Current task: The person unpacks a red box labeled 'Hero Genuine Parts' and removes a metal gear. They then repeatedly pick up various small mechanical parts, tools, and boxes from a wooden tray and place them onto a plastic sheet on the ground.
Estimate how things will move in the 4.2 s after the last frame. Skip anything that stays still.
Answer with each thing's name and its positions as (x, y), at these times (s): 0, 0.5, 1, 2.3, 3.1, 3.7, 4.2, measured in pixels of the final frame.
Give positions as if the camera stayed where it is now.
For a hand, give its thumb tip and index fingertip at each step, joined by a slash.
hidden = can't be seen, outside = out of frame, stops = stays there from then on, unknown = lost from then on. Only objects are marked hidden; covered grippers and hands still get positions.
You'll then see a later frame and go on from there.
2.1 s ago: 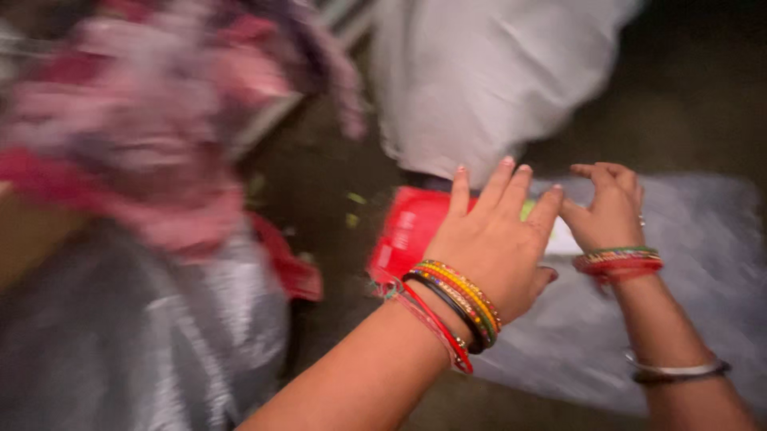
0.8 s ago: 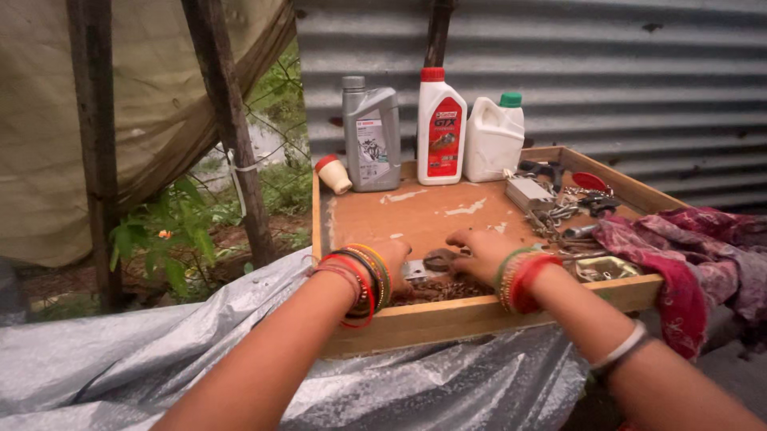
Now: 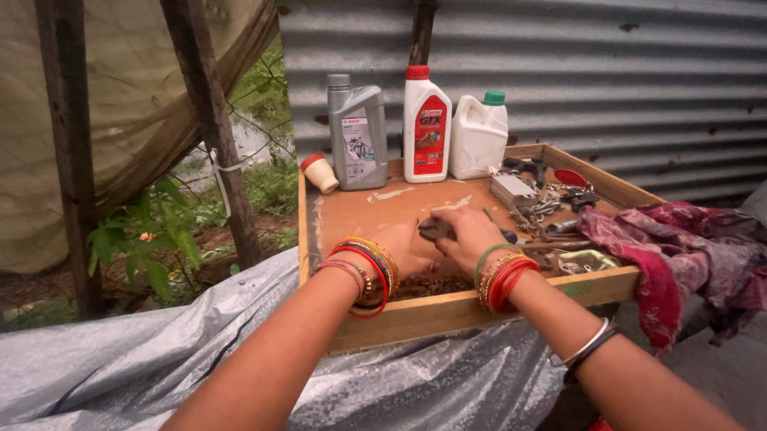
rusty adjustable wrench: (437, 230) (457, 165) (642, 191) outside outside stops
left hand: (430, 269)/(411, 233) (466, 165)/(446, 172) (535, 133)/(540, 147) outside outside (527, 286)/(518, 246) (395, 313)/(387, 262)
right hand: (438, 241)/(435, 215) (449, 179)/(446, 143) (555, 191)/(548, 131) outside outside (579, 277)/(577, 256) (445, 299)/(438, 277)

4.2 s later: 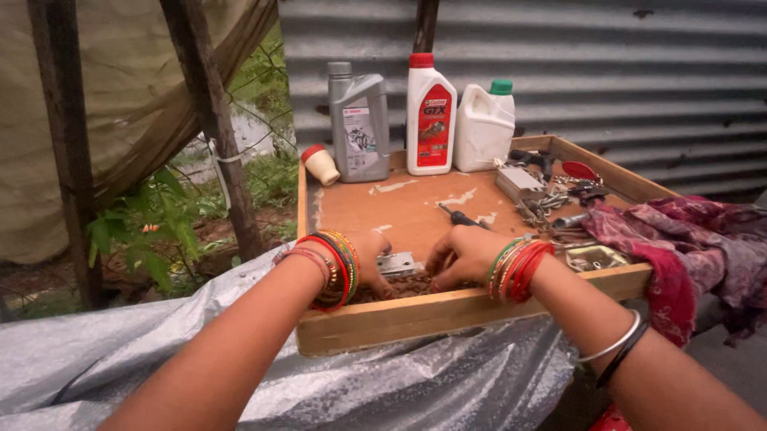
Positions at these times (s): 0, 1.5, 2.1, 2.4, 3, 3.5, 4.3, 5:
rusty chain: (413, 285) (714, 162) outside outside outside stops
T-handle socket wrench: hidden hidden (501, 245) (501, 245) (501, 245) (501, 245) (505, 246) (517, 207)
left hand: (387, 303)/(381, 251) (664, 253)/(654, 234) outside outside outside (675, 343)/(662, 295) (521, 292)/(474, 282) (522, 294)/(475, 291)
right hand: (439, 289)/(433, 267) (746, 101)/(737, 66) outside outside outside (692, 274)/(682, 259) (503, 254)/(501, 234) (510, 216)/(513, 183)

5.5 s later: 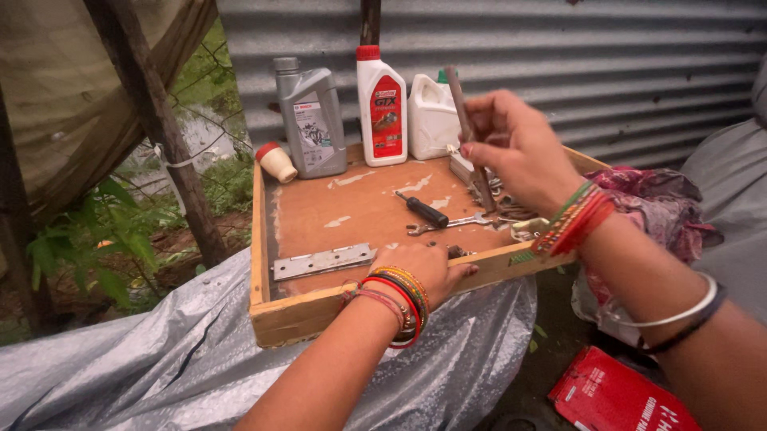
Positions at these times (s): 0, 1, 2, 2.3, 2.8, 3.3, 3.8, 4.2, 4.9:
T-handle socket wrench: (470, 141) outside outside outside outside stops
left hand: (477, 268)/(438, 268) (651, 308)/(635, 231) outside outside outside outside (705, 426)/(691, 359) (572, 318)/(566, 255) (432, 263)/(400, 237)
right hand: (462, 148)/(460, 116) (727, 210)/(735, 148) outside outside outside outside (721, 340)/(721, 323) (603, 259)/(602, 238) (454, 225)/(444, 209)

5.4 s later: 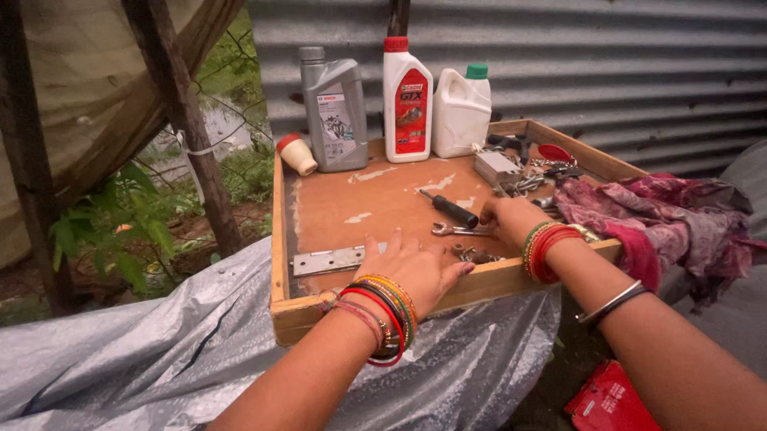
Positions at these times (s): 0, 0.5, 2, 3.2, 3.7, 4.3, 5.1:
small silver spanner: (465, 231) (488, 208) outside stops
black-handled screwdriver: (452, 210) (452, 210) (452, 210) (452, 210) (458, 202) (490, 231) (495, 206)
left hand: (468, 270)/(444, 250) (467, 269)/(440, 257) outside/(692, 430) (468, 292)/(447, 235) (465, 290)/(448, 246) (469, 294)/(454, 244) (479, 297)/(467, 258)
right hand: (496, 228)/(487, 220) (510, 216)/(504, 206) outside (494, 230)/(491, 214) (471, 231)/(466, 218) (521, 213)/(516, 201) (509, 221)/(489, 203)

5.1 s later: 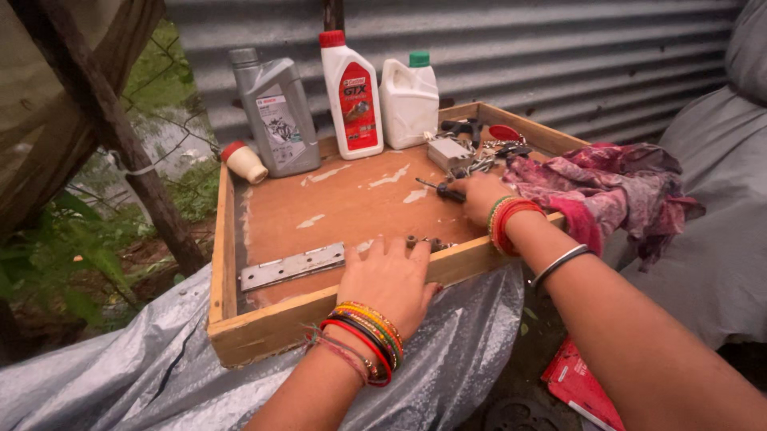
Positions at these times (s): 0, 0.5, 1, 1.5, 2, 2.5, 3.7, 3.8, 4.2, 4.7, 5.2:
black-handled screwdriver: (448, 192) (444, 194) (608, 176) outside outside outside stops
long metal hinge: (294, 266) (294, 266) (294, 266) (294, 266) (294, 266) (294, 266) (294, 266) (304, 270) (309, 268) (550, 225) outside
left hand: (436, 287)/(421, 248) (435, 288)/(422, 251) (473, 288)/(463, 229) (654, 395)/(674, 336) outside/(676, 375) (645, 423)/(657, 363) (305, 267)/(306, 226) (305, 268)/(306, 227) (319, 267)/(302, 210) (453, 278)/(446, 211) (639, 401)/(657, 336)
right hand: (468, 205)/(448, 188) (462, 195)/(456, 180) (582, 171)/(594, 135) outside outside outside (336, 277)/(332, 249) (333, 276)/(335, 252) (363, 265)/(352, 241) (555, 211)/(551, 191) outside

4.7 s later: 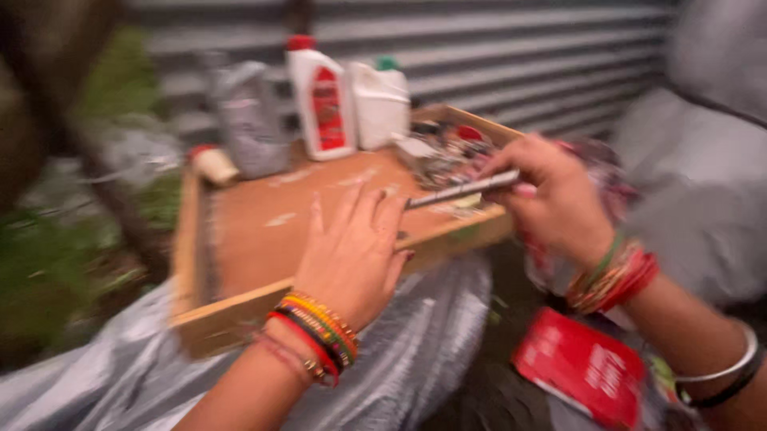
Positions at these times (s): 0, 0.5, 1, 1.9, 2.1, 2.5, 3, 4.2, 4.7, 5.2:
long metal hinge: (463, 190) (711, 327) outside hidden hidden hidden hidden hidden hidden outside
shallow metal tin of small parts: (467, 202) (467, 202) (467, 202) (467, 202) (467, 202) (467, 202) (475, 214) (462, 218) (481, 185) (643, 281)
left hand: (406, 255)/(398, 195) (572, 358)/(585, 300) (581, 399)/(594, 347) (557, 354)/(562, 298) (472, 301)/(467, 239) (388, 291)/(370, 266) (395, 291)/(379, 274) (393, 290)/(374, 275) (387, 288)/(367, 269) (522, 348)/(543, 283)
right hand: (495, 194)/(489, 175) (692, 331)/(687, 308) outside (685, 313)/(675, 301) (580, 254)/(570, 241) (410, 242)/(415, 246) (481, 221)/(462, 206) (480, 211)/(466, 200) (498, 176)/(498, 162) (661, 279)/(658, 270)

